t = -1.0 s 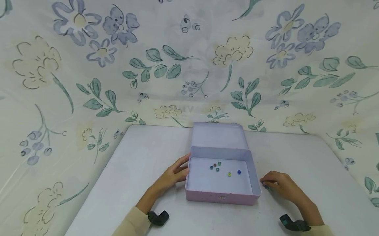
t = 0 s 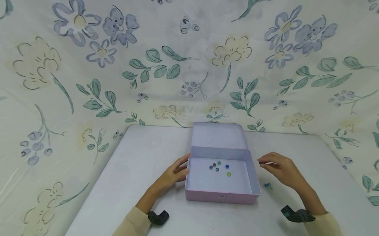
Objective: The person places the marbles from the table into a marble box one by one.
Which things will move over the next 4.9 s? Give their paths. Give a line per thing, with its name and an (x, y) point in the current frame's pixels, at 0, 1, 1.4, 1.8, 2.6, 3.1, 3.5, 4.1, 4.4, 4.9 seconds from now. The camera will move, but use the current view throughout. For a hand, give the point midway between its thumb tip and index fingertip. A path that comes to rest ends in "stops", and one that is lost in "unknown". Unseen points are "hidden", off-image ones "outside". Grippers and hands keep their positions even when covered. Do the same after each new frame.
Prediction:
blue glass marble: (260, 163) (218, 156) (214, 164) (214, 166) (216, 168) stops
right hand: (249, 164) (208, 157) (204, 164) (204, 166) (204, 171) (208, 158) (245, 163) (259, 179) (256, 183) (260, 181)

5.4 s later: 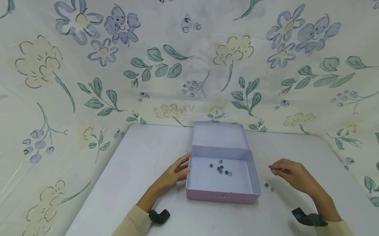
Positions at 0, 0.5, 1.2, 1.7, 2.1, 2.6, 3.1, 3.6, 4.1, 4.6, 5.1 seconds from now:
teal glass marble: (271, 169) (242, 153) (218, 158) (215, 162) (217, 164) (219, 166) stops
blue glass marble: (266, 186) (266, 186) (266, 186) (266, 186) (266, 186) (266, 186) (266, 186) (266, 186) (265, 185) (264, 184) (261, 168)
right hand: (259, 170) (232, 155) (208, 159) (204, 163) (204, 165) (205, 159) (241, 153) (256, 177) (253, 185) (253, 183) (251, 169)

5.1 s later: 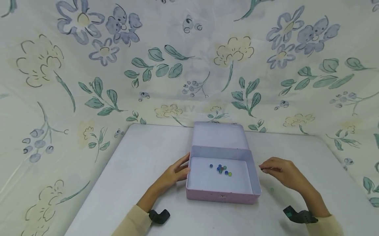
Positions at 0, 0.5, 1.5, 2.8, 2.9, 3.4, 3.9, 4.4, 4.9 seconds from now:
blue glass marble: (261, 168) (239, 157) (215, 162) stops
right hand: (251, 169) (228, 158) (204, 163) (204, 160) (206, 157) (224, 152) (242, 161) (257, 173) (259, 184)

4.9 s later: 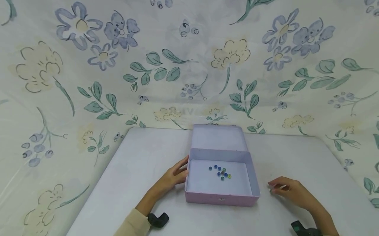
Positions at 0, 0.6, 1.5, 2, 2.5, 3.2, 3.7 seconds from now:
pale green glass marble: (271, 191) (269, 192) (268, 181) (253, 163) (233, 161) (220, 163) (217, 163)
right hand: (259, 186) (257, 192) (256, 181) (242, 164) (223, 162) (210, 164) (207, 164)

